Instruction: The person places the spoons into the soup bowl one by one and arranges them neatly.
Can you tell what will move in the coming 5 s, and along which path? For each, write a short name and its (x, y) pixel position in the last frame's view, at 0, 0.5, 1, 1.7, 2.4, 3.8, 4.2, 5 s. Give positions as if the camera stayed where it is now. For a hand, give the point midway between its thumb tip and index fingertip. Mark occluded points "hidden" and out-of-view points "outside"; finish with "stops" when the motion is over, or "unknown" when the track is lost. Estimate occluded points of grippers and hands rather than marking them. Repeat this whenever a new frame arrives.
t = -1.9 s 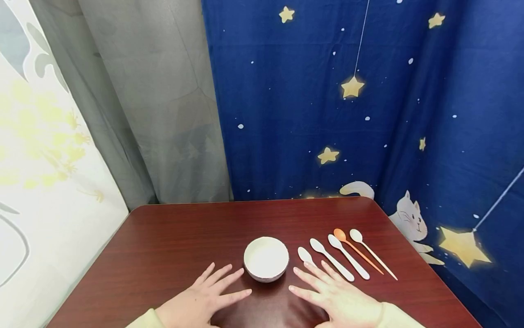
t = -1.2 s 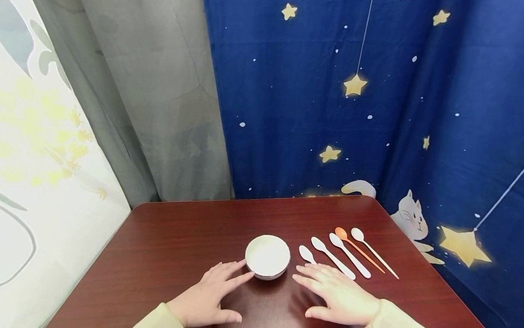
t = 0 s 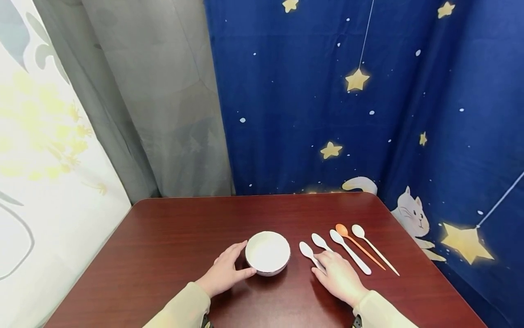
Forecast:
pale pink plastic spoon: (316, 261) (316, 261) (316, 261) (318, 264) (314, 254) (300, 232) (296, 233) (281, 223)
right hand: (309, 265) (314, 266) (317, 271) (318, 274) (310, 262) (301, 236) (299, 229) (283, 215)

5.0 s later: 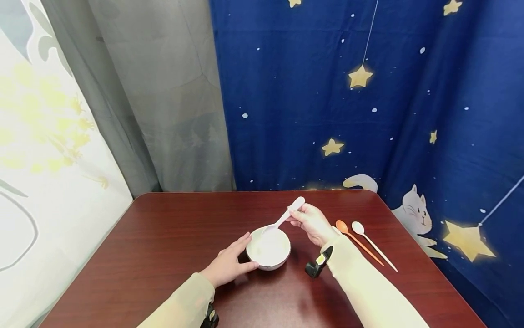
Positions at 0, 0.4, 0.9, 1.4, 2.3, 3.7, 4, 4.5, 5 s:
pale pink plastic spoon: (282, 219) (276, 220) (270, 225) (266, 230) (267, 234) stops
right hand: (284, 211) (275, 208) (265, 211) (261, 219) (261, 224) (263, 226) (266, 221) (277, 220) (283, 227)

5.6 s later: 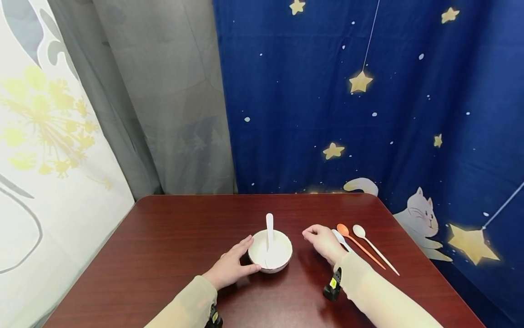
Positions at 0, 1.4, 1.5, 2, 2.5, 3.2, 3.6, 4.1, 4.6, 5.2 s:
mint green plastic spoon: hidden (334, 253) (334, 253) (334, 253) (332, 252) (329, 251) (325, 242) (320, 233) (319, 228) (319, 225)
right hand: (299, 236) (334, 256) (335, 258) (337, 261) (335, 263) (329, 264) (323, 252) (321, 238) (322, 225) (320, 218)

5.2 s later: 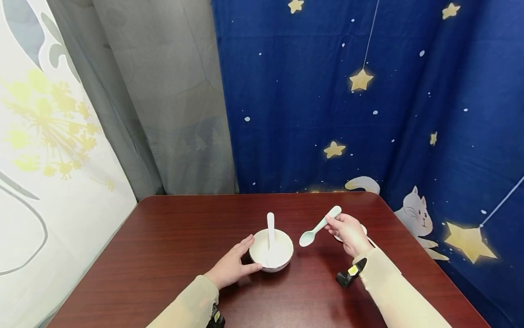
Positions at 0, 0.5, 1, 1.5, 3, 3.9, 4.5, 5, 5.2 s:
mint green plastic spoon: (321, 225) (316, 222) (304, 219) (292, 222) (278, 236) (276, 238) (275, 239) stops
right hand: (322, 218) (316, 211) (302, 208) (290, 211) (275, 225) (273, 228) (271, 230) stops

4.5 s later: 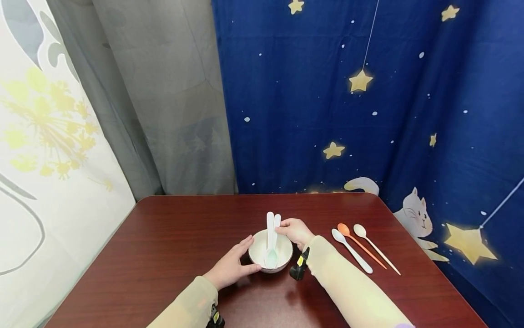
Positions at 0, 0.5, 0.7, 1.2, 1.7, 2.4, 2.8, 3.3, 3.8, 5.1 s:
right hand: (270, 231) (267, 232) (267, 232) (273, 229) (286, 232) (307, 233) (318, 235) (330, 238) (342, 246) (353, 259)

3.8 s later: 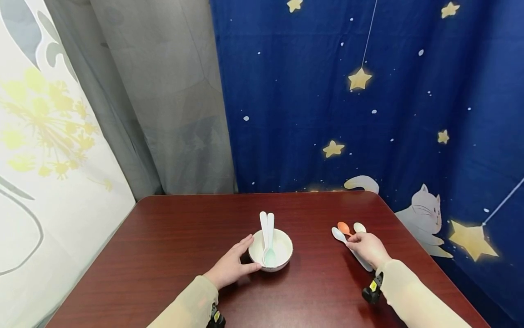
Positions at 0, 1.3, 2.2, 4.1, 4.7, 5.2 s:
bluish white plastic spoon: (350, 250) (350, 250) (350, 251) (328, 230) (324, 227) (325, 226)
right hand: (344, 245) (355, 258) (352, 264) (329, 238) (329, 231) (331, 221)

